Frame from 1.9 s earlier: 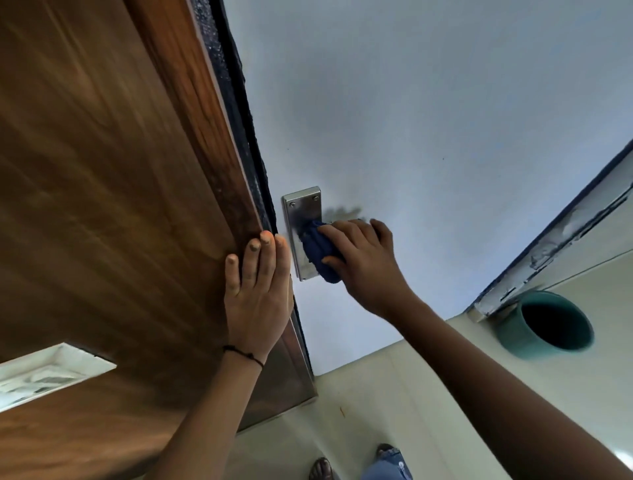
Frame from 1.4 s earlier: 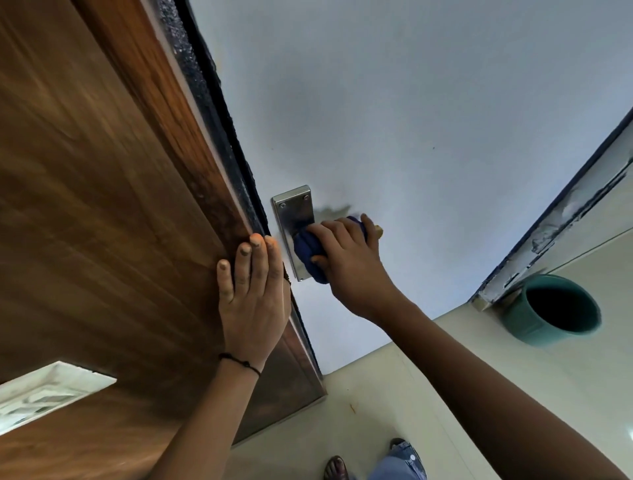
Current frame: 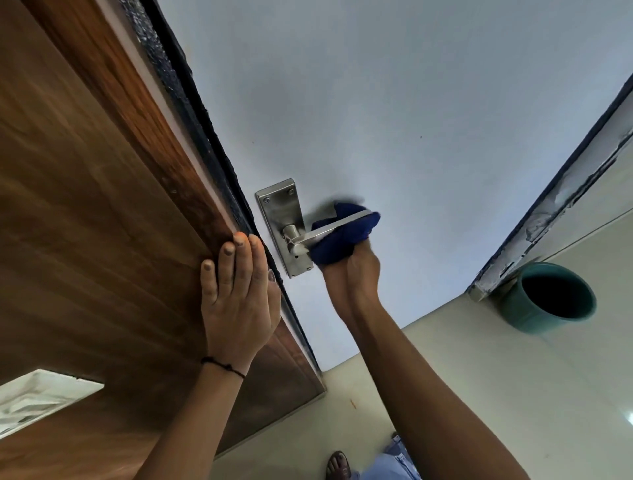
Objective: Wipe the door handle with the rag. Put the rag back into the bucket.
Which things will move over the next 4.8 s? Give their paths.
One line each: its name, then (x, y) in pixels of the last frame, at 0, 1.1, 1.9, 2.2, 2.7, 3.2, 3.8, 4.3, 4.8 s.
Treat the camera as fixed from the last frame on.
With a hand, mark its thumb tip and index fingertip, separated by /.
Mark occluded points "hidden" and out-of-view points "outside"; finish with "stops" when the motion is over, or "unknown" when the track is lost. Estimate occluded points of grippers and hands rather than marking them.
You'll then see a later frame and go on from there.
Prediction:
dark blue rag: (342, 236) (298, 257) (351, 220) (341, 231) (302, 251) (303, 248) (343, 246) (469, 291) outside
left hand: (270, 272)/(250, 233) (265, 274)/(251, 236) (268, 274)/(252, 235) (268, 275)/(252, 235) (266, 273)/(250, 234) (268, 274)/(251, 234) (267, 273)/(250, 232) (448, 285)/(440, 263) outside
right hand: (351, 230)/(336, 216) (297, 254)/(312, 246) (354, 229)/(366, 216) (345, 232)/(357, 228) (302, 265)/(308, 229) (309, 258)/(299, 228) (350, 252)/(347, 230) (482, 292)/(473, 274) outside

